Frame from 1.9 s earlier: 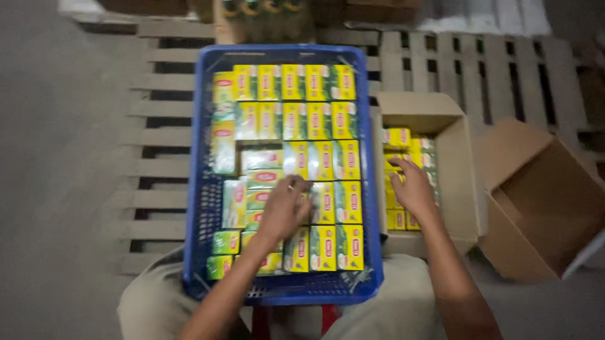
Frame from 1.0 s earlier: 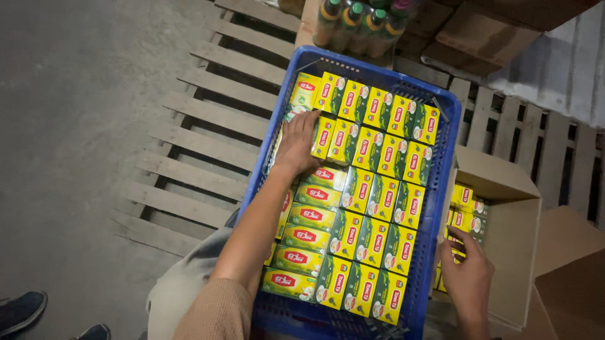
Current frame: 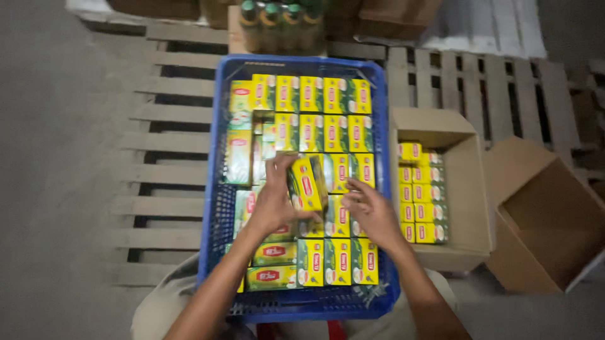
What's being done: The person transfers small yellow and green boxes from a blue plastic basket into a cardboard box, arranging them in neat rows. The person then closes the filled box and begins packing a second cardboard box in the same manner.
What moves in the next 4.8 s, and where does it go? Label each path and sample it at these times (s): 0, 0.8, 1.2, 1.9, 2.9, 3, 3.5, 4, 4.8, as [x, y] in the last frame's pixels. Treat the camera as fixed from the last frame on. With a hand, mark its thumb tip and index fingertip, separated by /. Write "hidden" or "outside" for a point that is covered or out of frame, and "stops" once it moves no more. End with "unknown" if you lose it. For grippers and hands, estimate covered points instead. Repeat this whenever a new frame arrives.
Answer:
yellow and green tea box: [308, 182] [433, 171] [408, 168] [401, 170] [412, 168] stops
yellow and green tea box: [264, 93] [264, 93] [264, 93] [264, 93] [264, 93] [264, 93] [267, 96] [278, 95] [304, 114]
left hand: [323, 222]/[299, 155] [418, 253]/[422, 226] [417, 258]/[411, 237] [419, 253]/[411, 237] [253, 125]/[249, 92] [250, 119]/[250, 83] [263, 111]/[263, 78] [261, 119]/[288, 81] [299, 138]/[287, 109]
right hand: [344, 205]/[349, 180] [429, 183]/[437, 159] [403, 176]/[401, 155] [396, 188]/[405, 156] [379, 191]/[379, 179] [383, 188]/[384, 175] [381, 182]/[382, 168] stops

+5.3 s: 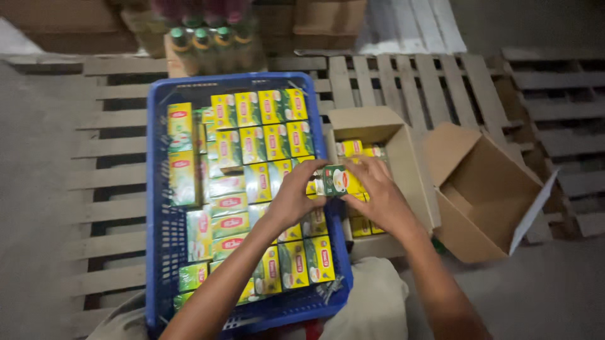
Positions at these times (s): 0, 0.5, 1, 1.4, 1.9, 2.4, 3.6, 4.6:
yellow and green tea box: [340, 180] [378, 185] [359, 186] stops
yellow and green tea box: [229, 149] [229, 149] [229, 149] [229, 149] [229, 149] [230, 149] [259, 146] [364, 202]
left hand: [327, 200]/[327, 160] [362, 246]/[362, 225] [364, 239]/[365, 234] [363, 240]/[361, 235] [307, 233]/[312, 216] [232, 154]/[207, 152] [265, 161]/[244, 140] [369, 249]/[364, 230]
right hand: [345, 199]/[342, 162] [377, 197]/[376, 174] [358, 198]/[354, 165] [354, 201]/[351, 167] [353, 189]/[356, 163] [324, 195]/[332, 168] [349, 191]/[346, 178] [370, 216]/[363, 191]

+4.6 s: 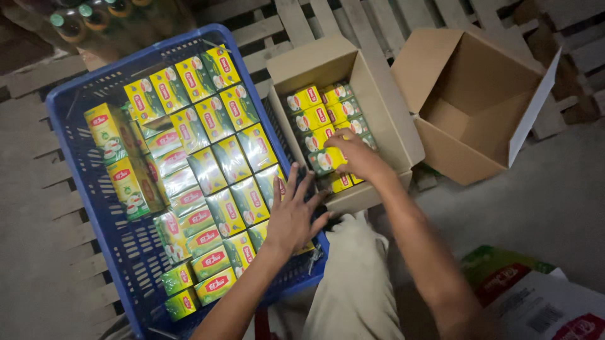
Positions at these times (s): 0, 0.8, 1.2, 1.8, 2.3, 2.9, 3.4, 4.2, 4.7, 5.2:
yellow and green tea box: [144, 100] [144, 100] [144, 100] [144, 100] [142, 98] [133, 98] [302, 164] [337, 178] stops
left hand: [333, 215]/[327, 194] [328, 211]/[326, 196] [333, 216]/[327, 188] [139, 124]/[121, 125] [143, 108]/[127, 106] [151, 120]/[114, 107] [297, 191]/[286, 147] [323, 204]/[317, 182] [323, 203]/[317, 182] [322, 207]/[318, 187]
right hand: [338, 171]/[323, 147] [332, 174]/[319, 138] [340, 179]/[319, 138] [288, 178]/[287, 151] [301, 162]/[295, 141] [292, 153]/[289, 135] [314, 183]/[295, 147] [339, 187]/[332, 164] [336, 176]/[338, 149] [336, 169]/[340, 160]

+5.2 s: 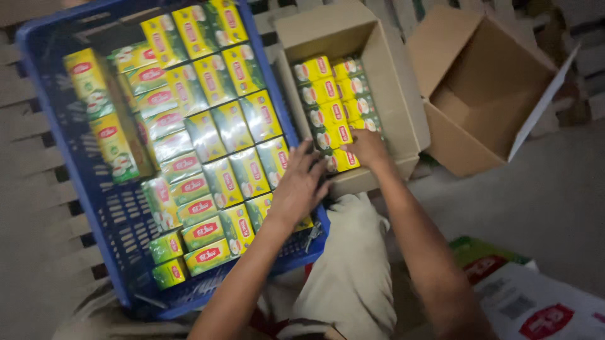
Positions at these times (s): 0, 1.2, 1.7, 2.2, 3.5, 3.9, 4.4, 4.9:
yellow and green tea box: [237, 228] [227, 222] [256, 237] [334, 180] [356, 55] stops
left hand: [330, 183]/[328, 161] [238, 238]/[216, 223] [245, 249]/[233, 219] [308, 186]/[297, 166] [355, 192]/[358, 164] [348, 196]/[359, 170] [226, 198]/[199, 174] [235, 191]/[196, 178]
right hand: [341, 145]/[345, 137] [319, 184]/[317, 171] [280, 265]/[261, 219] [339, 197]/[330, 159] [365, 86]/[353, 55] [364, 84]/[351, 55] [322, 129]/[323, 106] [306, 162]/[304, 141]

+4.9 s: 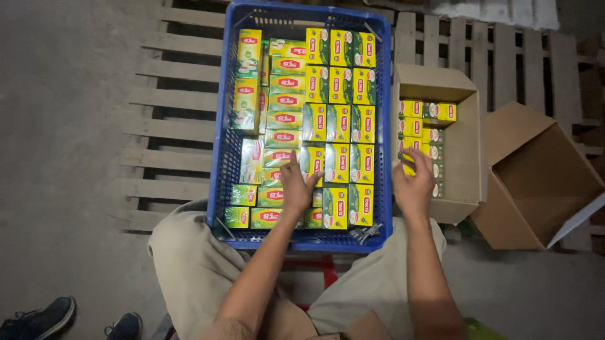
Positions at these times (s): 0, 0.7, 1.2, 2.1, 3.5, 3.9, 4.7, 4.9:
yellow and green tea box: [313, 164] [296, 164] [292, 162] [437, 147] [444, 132] stops
left hand: [322, 172]/[293, 151] [288, 171]/[283, 157] [292, 182]/[276, 154] [424, 165]/[433, 127] [421, 204]/[431, 196] [366, 177]/[373, 166] [310, 124]/[291, 109] [310, 126]/[292, 115]
right hand: [397, 167]/[403, 150] [403, 168]/[406, 152] [390, 169]/[392, 156] [442, 164]/[443, 131] [439, 150]/[442, 122] [434, 149]/[440, 127] [385, 135]/[386, 119] [377, 142]/[377, 129]

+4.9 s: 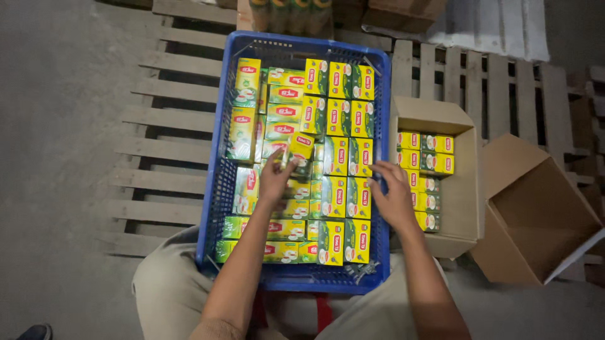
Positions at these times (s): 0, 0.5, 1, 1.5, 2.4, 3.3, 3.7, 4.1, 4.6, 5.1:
yellow and green tea box: [299, 153] [330, 163] [427, 193] [441, 183] [432, 181] stops
yellow and green tea box: [331, 243] [331, 243] [331, 243] [331, 243] [331, 243] [332, 237] [318, 229] [320, 228] [401, 243] [439, 200]
left hand: [302, 161]/[285, 148] [320, 170]/[292, 150] [416, 210]/[404, 175] [409, 237]/[413, 223] [408, 233]/[409, 227] [351, 270]/[315, 215] [328, 257]/[298, 223] [321, 245]/[301, 229] [407, 241]/[395, 221] [431, 269]/[437, 252]
right hand: [370, 181]/[370, 167] [359, 194]/[360, 163] [433, 210]/[443, 180] [443, 196]/[442, 174] [436, 192]/[437, 163] [411, 236]/[414, 212] [408, 230]/[412, 213] [409, 236]/[408, 217] [410, 264]/[416, 232] [445, 215]/[444, 190]

